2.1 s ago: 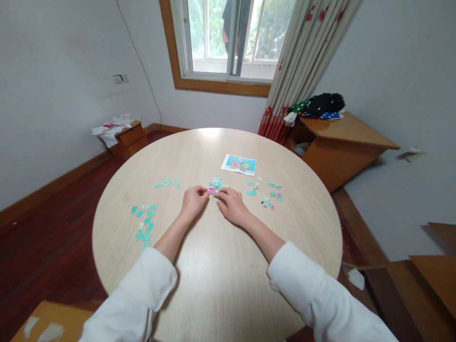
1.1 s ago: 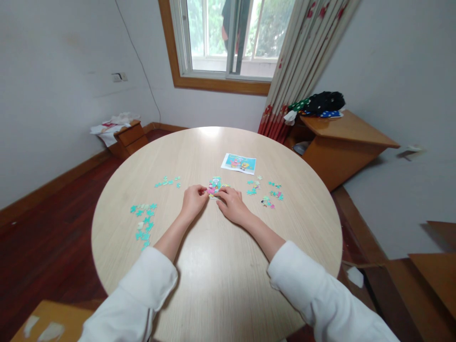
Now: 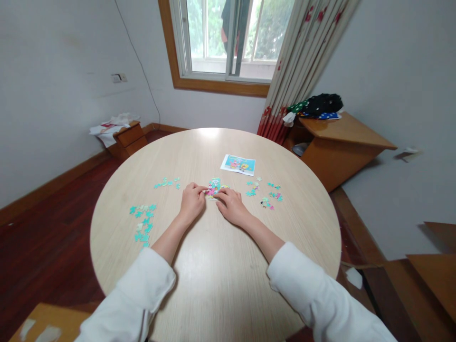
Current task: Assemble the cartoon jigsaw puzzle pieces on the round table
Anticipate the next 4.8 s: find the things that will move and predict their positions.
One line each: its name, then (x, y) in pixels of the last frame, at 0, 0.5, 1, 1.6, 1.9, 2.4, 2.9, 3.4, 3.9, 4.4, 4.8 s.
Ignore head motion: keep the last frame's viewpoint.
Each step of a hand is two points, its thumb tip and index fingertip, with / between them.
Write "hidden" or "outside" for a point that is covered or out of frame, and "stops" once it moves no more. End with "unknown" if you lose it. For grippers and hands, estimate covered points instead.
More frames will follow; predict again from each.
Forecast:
teal and yellow jigsaw puzzle piece: (278, 186) (278, 186) (278, 186) (278, 186) (278, 186) (278, 186) (280, 187) (280, 187) (278, 186) (247, 182) (220, 195)
left hand: (200, 191)/(208, 190) (202, 192)/(210, 189) (199, 192)/(206, 187) (197, 192)/(204, 187) (197, 192)/(204, 187) (197, 192)/(204, 187) (198, 193)/(204, 187) (198, 193)/(204, 187) (198, 192)/(204, 187) (204, 189)/(207, 191) (219, 199)/(220, 195)
right hand: (218, 203)/(211, 197) (218, 202)/(212, 197) (219, 202)/(212, 197) (246, 184)/(240, 182) (271, 182)/(265, 180) (281, 186)/(280, 184) (276, 188)/(278, 186) (277, 187)/(280, 187) (277, 187)/(282, 187) (248, 179)/(251, 180) (222, 195)/(224, 193)

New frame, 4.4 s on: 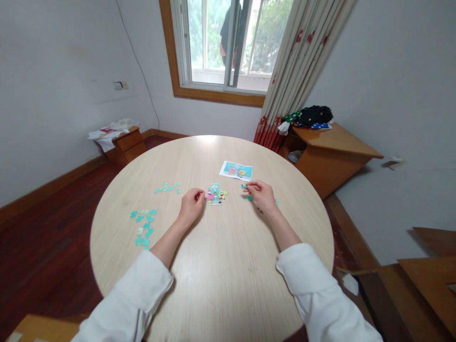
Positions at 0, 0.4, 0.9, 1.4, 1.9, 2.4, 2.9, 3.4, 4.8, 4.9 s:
teal and yellow jigsaw puzzle piece: (244, 187) (219, 200) (218, 201) (218, 200) (219, 203) (235, 191) (231, 194) (231, 194) (226, 196) (225, 196)
left hand: (203, 194)/(206, 196) (218, 204)/(219, 199) (215, 204)/(219, 200) (218, 204)/(218, 202) (219, 207)/(218, 206) (213, 205)/(218, 204) (220, 215)/(221, 203) stops
right hand: (245, 185)/(248, 186) (220, 199)/(222, 198) (221, 201)/(221, 199) (221, 202)/(219, 195) (219, 205)/(219, 202) (235, 189)/(232, 187) (231, 192)/(230, 192) (230, 193)/(230, 191) (225, 197)/(224, 197) (225, 197)/(224, 197)

